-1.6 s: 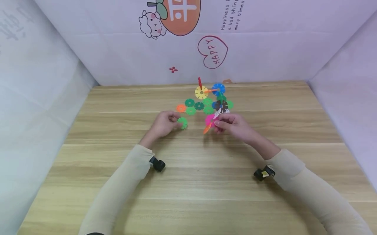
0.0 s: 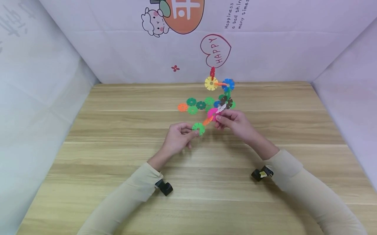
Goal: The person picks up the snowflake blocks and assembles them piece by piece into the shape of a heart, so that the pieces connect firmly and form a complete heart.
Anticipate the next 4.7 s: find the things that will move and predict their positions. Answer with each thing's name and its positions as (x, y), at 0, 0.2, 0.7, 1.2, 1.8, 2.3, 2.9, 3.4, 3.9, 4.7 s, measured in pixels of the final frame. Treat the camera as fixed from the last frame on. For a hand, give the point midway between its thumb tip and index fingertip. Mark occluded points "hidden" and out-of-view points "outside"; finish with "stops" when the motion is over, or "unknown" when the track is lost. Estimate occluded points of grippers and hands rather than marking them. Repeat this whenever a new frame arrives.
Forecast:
multicolored snowflake block chain: (226, 102) (226, 102) (224, 102) (221, 102) (218, 101) (220, 101) (219, 102) (216, 99) (218, 97) (224, 97)
light green snowflake block: (199, 129) (198, 129) (199, 129) (199, 130) (200, 131) (204, 132) (205, 133) (204, 130) (207, 129) (212, 126)
left hand: (202, 133) (202, 132) (202, 133) (202, 133) (204, 134) (206, 135) (204, 132) (204, 130) (208, 128) (195, 110)
right hand: (219, 119) (219, 119) (217, 119) (215, 120) (214, 121) (217, 121) (217, 121) (217, 126) (215, 132) (219, 129)

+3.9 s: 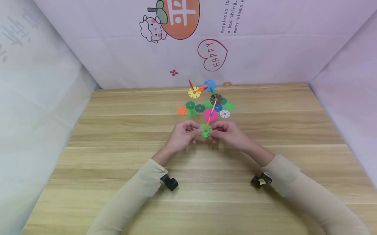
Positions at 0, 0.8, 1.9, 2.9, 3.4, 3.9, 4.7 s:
multicolored snowflake block chain: (216, 99) (221, 99) (224, 98) (220, 97) (218, 97) (220, 97) (218, 100)
light green snowflake block: (205, 131) (210, 128) (210, 126) (204, 124) (203, 124) (202, 125) (207, 129)
light green snowflake block: (191, 113) (192, 113) (195, 120) (199, 132) (200, 131) (200, 131) hidden
left hand: (206, 130) (194, 113) (198, 121) (202, 136) (202, 135) (202, 135) (207, 137)

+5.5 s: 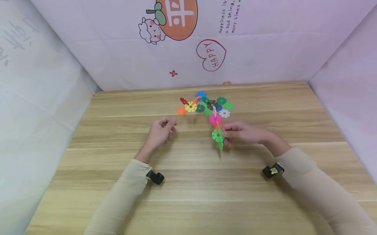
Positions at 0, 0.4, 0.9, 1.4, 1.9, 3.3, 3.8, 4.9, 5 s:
multicolored snowflake block chain: (212, 105) (205, 104) (198, 108) (188, 115) (185, 121) (176, 127) (176, 127) (174, 102) (174, 102)
light green snowflake block: (218, 135) (212, 134) (216, 130) (216, 134) (212, 141) (185, 162) (183, 162) (161, 133) (159, 132)
light green snowflake block: (220, 146) (216, 143) (222, 139) (223, 143) (219, 149) (187, 175) (186, 174) (158, 138) (157, 137)
left hand: (180, 122) (192, 124) (190, 108) (187, 105) (184, 105) (187, 111) (188, 111) (197, 111) (197, 111)
right hand: (227, 138) (219, 138) (221, 137) (218, 140) (212, 150) (206, 109) (207, 111) (209, 105) (209, 106)

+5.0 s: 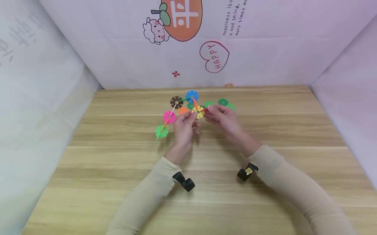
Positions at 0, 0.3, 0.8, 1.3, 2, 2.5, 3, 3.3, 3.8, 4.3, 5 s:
multicolored snowflake block chain: (177, 102) (174, 102) (163, 99) (162, 101) (167, 100) (170, 100) (170, 102) (171, 103) (171, 103) (170, 105) (168, 98)
light green snowflake block: (161, 132) (158, 131) (146, 125) (143, 125) (147, 123) (151, 123) (154, 126) (154, 127) (153, 127) (153, 129) (149, 120)
light green snowflake block: (158, 137) (155, 136) (141, 131) (137, 130) (142, 129) (146, 128) (149, 131) (149, 132) (148, 133) (148, 134) (143, 126)
light green snowflake block: (232, 107) (232, 107) (232, 107) (232, 107) (230, 108) (215, 109) (209, 112) (209, 112) (208, 114) (206, 116) (202, 114)
left hand: (200, 112) (198, 113) (185, 112) (183, 115) (187, 116) (190, 115) (190, 116) (191, 117) (191, 118) (192, 120) (188, 115)
right hand: (211, 108) (208, 109) (222, 103) (236, 107) (236, 110) (220, 113) (214, 116) (214, 117) (212, 118) (211, 120) (208, 118)

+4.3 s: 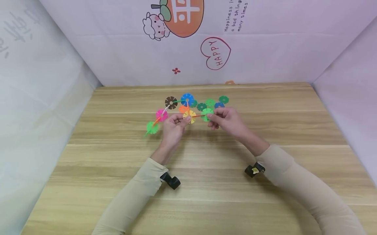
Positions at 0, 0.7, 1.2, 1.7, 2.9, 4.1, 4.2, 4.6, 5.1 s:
multicolored snowflake block chain: (171, 102) (168, 96) (163, 97) (166, 98) (167, 98) (167, 101) (166, 100) (169, 99) (175, 100)
light green snowflake block: (153, 127) (149, 118) (145, 120) (148, 122) (150, 122) (151, 127) (150, 127) (149, 122) (152, 120)
light green snowflake block: (148, 133) (143, 124) (140, 126) (143, 127) (145, 128) (146, 132) (145, 132) (143, 127) (146, 124)
light green snowflake block: (207, 114) (203, 112) (199, 111) (201, 111) (203, 110) (202, 110) (201, 110) (203, 114) (206, 120)
white snowflake block: (225, 115) (225, 115) (225, 115) (224, 117) (216, 114) (210, 116) (209, 117) (208, 123) (210, 130)
left hand: (192, 118) (189, 113) (184, 113) (186, 114) (188, 113) (188, 115) (188, 114) (189, 116) (193, 119)
right hand: (212, 118) (209, 116) (228, 106) (229, 117) (223, 117) (216, 121) (215, 122) (213, 122) (211, 126)

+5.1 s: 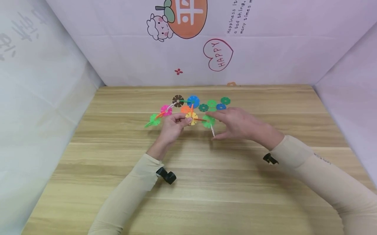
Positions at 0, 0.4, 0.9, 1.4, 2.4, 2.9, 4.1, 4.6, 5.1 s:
multicolored snowflake block chain: (178, 101) (179, 101) (168, 102) (167, 104) (173, 106) (178, 107) (183, 110) (190, 147) (186, 158)
light green snowflake block: (155, 119) (156, 120) (155, 129) (158, 133) (158, 132) (160, 131) hidden (203, 177) (211, 185)
light green snowflake block: (149, 124) (150, 125) (153, 134) (156, 139) (154, 139) (155, 137) hidden (207, 186) (218, 193)
light green snowflake block: (209, 121) (210, 121) (204, 106) (204, 104) (210, 112) (212, 118) (217, 111) (212, 119) (203, 124)
white snowflake block: (213, 131) (213, 131) (214, 118) (211, 115) (211, 122) (212, 128) (219, 119) (218, 119) (210, 122)
left hand: (195, 120) (196, 120) (192, 114) (192, 114) (196, 119) (199, 123) (201, 128) (194, 120) (201, 123)
right hand: (213, 127) (213, 127) (223, 125) (217, 124) (214, 121) (213, 125) (217, 115) (214, 119) (204, 125)

